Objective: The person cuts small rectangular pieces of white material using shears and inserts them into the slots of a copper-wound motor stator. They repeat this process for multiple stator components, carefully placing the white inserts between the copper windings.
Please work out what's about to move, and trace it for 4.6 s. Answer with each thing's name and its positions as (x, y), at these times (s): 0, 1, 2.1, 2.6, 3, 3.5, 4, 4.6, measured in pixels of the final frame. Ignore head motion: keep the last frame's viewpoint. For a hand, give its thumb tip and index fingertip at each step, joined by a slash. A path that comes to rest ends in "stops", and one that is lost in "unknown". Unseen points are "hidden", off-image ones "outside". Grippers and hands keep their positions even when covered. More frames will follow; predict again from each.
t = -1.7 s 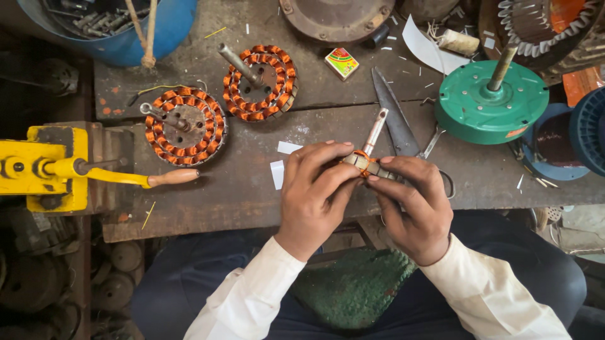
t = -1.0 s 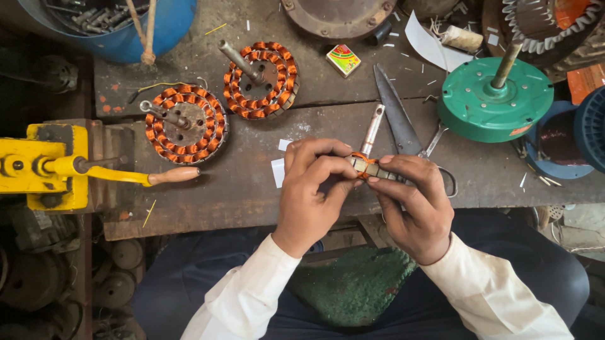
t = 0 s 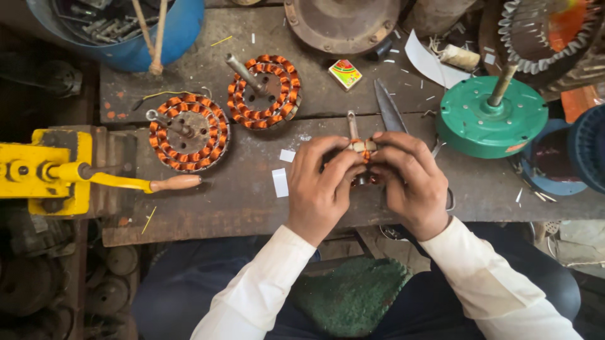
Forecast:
large metal shears: (397, 127) (397, 127) (427, 149) (458, 154) (333, 200) (321, 213) (322, 211) (324, 208)
small white insulation paper piece: (280, 182) (280, 182) (280, 182) (282, 185) (220, 135) (274, 150) (289, 160) (288, 161)
left hand: (359, 167)/(355, 154) (324, 163)/(306, 135) (274, 188)/(270, 170) (285, 187)/(280, 174) (215, 142)/(219, 117) (265, 162)/(263, 143) (276, 167)/(277, 150) (278, 167)/(279, 152)
right hand: (379, 162)/(379, 152) (407, 166)/(418, 141) (429, 187)/(449, 146) (433, 194)/(474, 131) (346, 261)/(334, 212) (323, 274)/(316, 231) (321, 273)/(315, 227) (322, 267)/(316, 226)

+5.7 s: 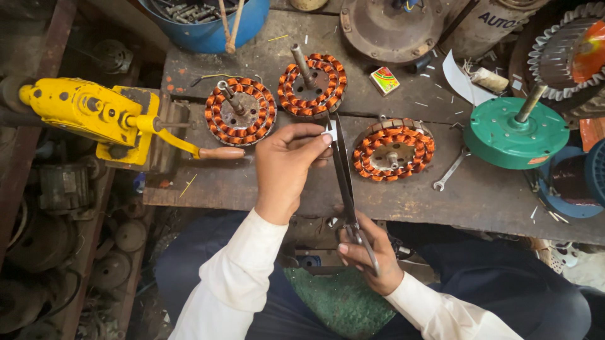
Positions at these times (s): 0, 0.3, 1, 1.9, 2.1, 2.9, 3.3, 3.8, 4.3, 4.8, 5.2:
large metal shears: (347, 196) (348, 197) (348, 195) (352, 193) (352, 193) (352, 194) (351, 191) (350, 191) (351, 193) (479, 152) (448, 154)
small white insulation paper piece: (330, 136) (329, 137) (328, 135) (337, 143) (335, 140) (327, 134) (330, 133) (331, 134) (329, 136) (314, 137) (337, 133)
right hand: (341, 248)/(337, 209) (341, 249)/(336, 209) (340, 244)/(340, 211) (343, 244)/(339, 206) (343, 245)/(340, 206) (343, 242)/(341, 209) (344, 245)/(341, 206) (344, 246)/(340, 206) (344, 246)/(340, 210) (441, 201)/(467, 164) (440, 186)/(472, 161)

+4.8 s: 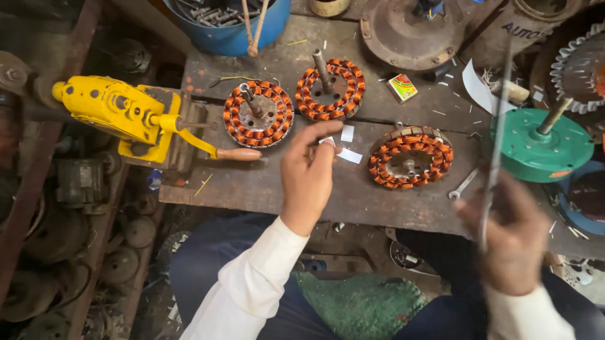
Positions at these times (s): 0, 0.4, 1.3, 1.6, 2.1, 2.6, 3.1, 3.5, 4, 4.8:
large metal shears: (495, 161) (461, 162) (451, 161) stops
small white insulation paper piece: (327, 142) (351, 138) (407, 180) (408, 184) (410, 191) (397, 190) (409, 193) (402, 185) (403, 203) (404, 198)
left hand: (328, 146)/(337, 129) (347, 141)/(348, 132) (398, 192)/(398, 185) (413, 191)/(414, 178) (404, 189)/(408, 184) (389, 187)/(387, 182) (398, 191)/(409, 185) (398, 193)/(398, 180) (393, 202)/(397, 197) (396, 195)/(399, 190)
right hand: (454, 209)/(481, 173) (452, 193)/(485, 170) (419, 190)/(422, 176) (423, 196)/(434, 186) (418, 200)/(427, 189) (401, 195)/(410, 183) (414, 200)/(426, 194) (407, 201)/(410, 189) (415, 215)/(414, 204) (410, 203)/(418, 194)

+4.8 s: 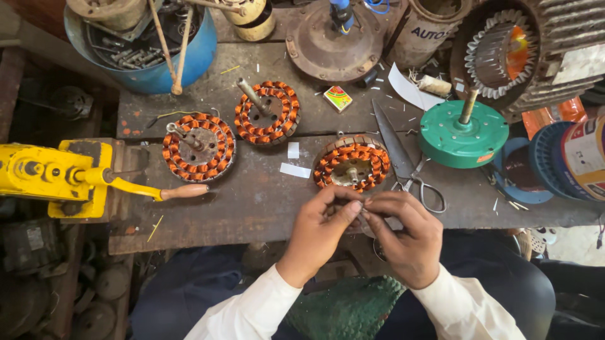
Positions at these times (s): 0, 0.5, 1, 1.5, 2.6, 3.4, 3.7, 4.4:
copper-wound motor stator with shaft: (352, 165) (361, 165) (347, 183) (350, 186) (355, 184) stops
small white insulation paper piece: (363, 208) (375, 144) (363, 188) (366, 193) (366, 188) stops
left hand: (356, 205)/(359, 200) (366, 166)/(351, 132) (358, 190)/(341, 170) (356, 197)/(350, 181) (351, 200)/(359, 189) (348, 198)/(358, 188) (348, 197)/(359, 187) (352, 202)/(364, 187)
right hand: (369, 212)/(374, 203) (383, 151)/(390, 144) (372, 198)/(371, 188) (375, 199)/(375, 194) (373, 197)/(374, 188) stops

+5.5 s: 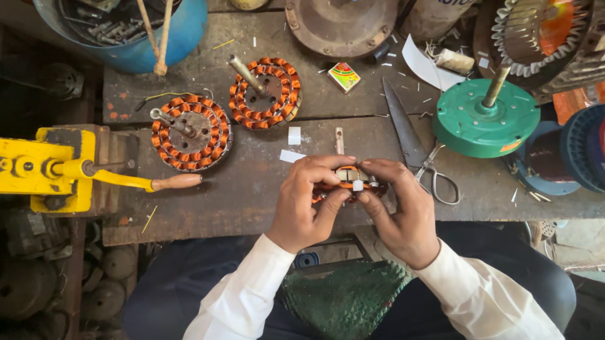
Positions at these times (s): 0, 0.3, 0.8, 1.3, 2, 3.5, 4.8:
copper-wound motor stator with shaft: (348, 181) (344, 184) (344, 182) (344, 181) (345, 187) (336, 217) (339, 206)
left hand: (350, 189)/(332, 177) (355, 199)/(327, 173) (351, 190)/(323, 176) (352, 188)/(329, 172) (351, 195)/(329, 180) (345, 251)/(341, 216) (340, 228)/(340, 199)
right hand: (359, 193)/(369, 165) (361, 196)/(367, 170) (362, 193)/(369, 170) (359, 193)/(367, 167) (356, 195)/(367, 181) (351, 233)/(363, 196) (364, 208)/(358, 196)

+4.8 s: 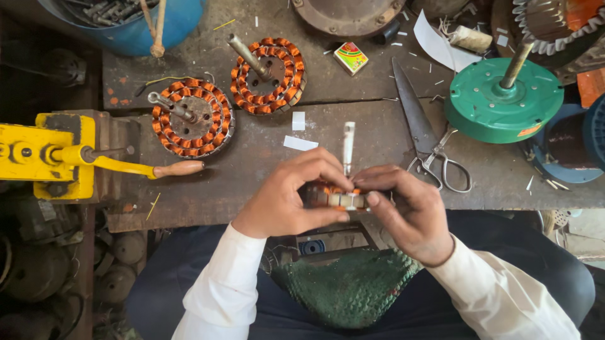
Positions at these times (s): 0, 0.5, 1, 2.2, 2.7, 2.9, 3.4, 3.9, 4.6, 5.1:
copper-wound motor stator with shaft: (344, 197) (353, 196) (351, 198) (350, 198) (350, 197) (350, 192) (353, 173) (355, 173) stops
left hand: (345, 220)/(345, 191) (362, 233)/(362, 181) (363, 224)/(356, 186) (355, 204)/(345, 180) (351, 205)/(348, 180) (350, 199)/(347, 172) (352, 190)/(344, 152) (360, 185)/(331, 165) (355, 184)/(344, 179) (359, 186)/(345, 180)
right hand: (370, 200)/(364, 187) (374, 202)/(368, 193) (373, 201)/(368, 198) (375, 197)/(366, 190) (373, 193)/(368, 187) (376, 187)/(372, 174) (399, 154)/(384, 148) (388, 169)/(372, 157) (390, 176)/(375, 164) (370, 185)/(379, 178)

